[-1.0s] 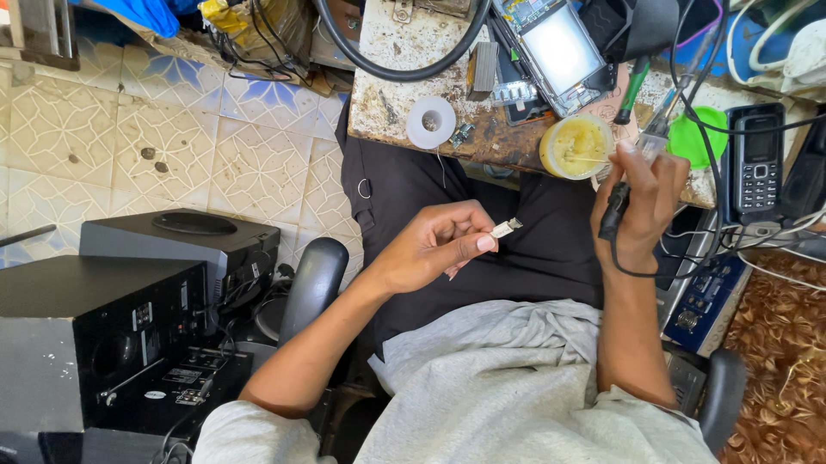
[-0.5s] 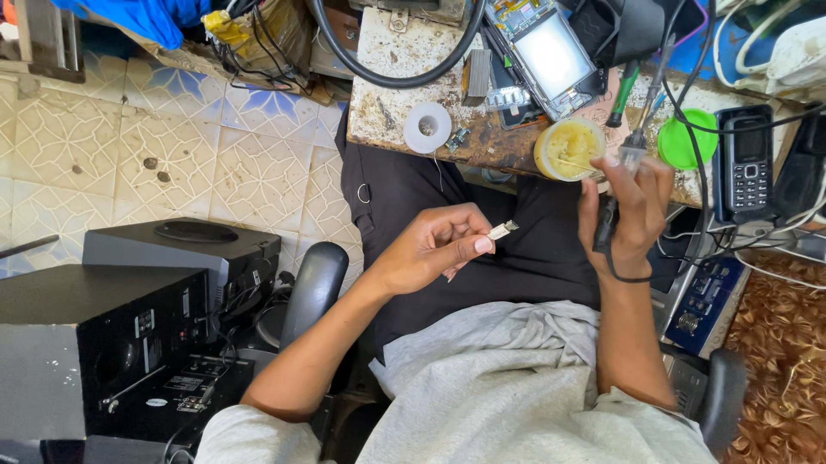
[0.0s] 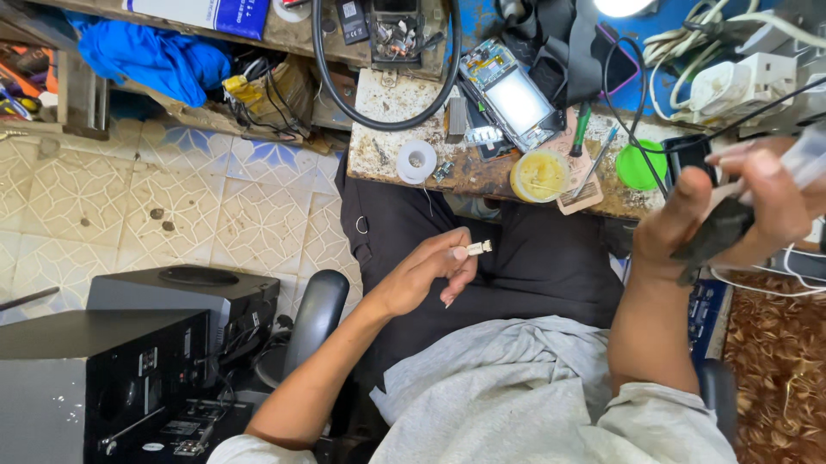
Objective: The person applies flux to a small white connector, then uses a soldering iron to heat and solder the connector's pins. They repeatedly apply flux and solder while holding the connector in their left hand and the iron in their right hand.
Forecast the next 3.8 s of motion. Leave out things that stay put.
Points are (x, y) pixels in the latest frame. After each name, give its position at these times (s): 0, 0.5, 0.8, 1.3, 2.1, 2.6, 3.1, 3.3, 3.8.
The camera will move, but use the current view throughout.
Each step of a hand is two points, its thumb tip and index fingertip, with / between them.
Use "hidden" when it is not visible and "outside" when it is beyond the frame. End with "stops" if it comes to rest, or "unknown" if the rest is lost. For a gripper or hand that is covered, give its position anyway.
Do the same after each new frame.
small white connector: (478, 247) (448, 238) (463, 236) (475, 285) (485, 300) (486, 294) (496, 287) stops
soldering iron: (803, 160) outside (743, 257) (652, 331) (644, 306) (652, 310) (662, 308) (660, 318) (652, 323)
left hand: (468, 250)/(455, 271) (437, 236)/(431, 267) (457, 243)/(448, 274) (470, 291)/(450, 310) (471, 296)/(449, 321) (476, 285)/(457, 324) (483, 271)/(451, 308) (486, 271)/(457, 306) (486, 269)/(457, 304)
right hand: (692, 177)/(744, 165) (721, 115)/(780, 74) (721, 291)/(723, 290) (685, 328)/(679, 326) (673, 308)/(660, 297) (678, 312)/(658, 306) (686, 305)/(683, 306) (686, 318)/(690, 314) (675, 323)/(685, 320)

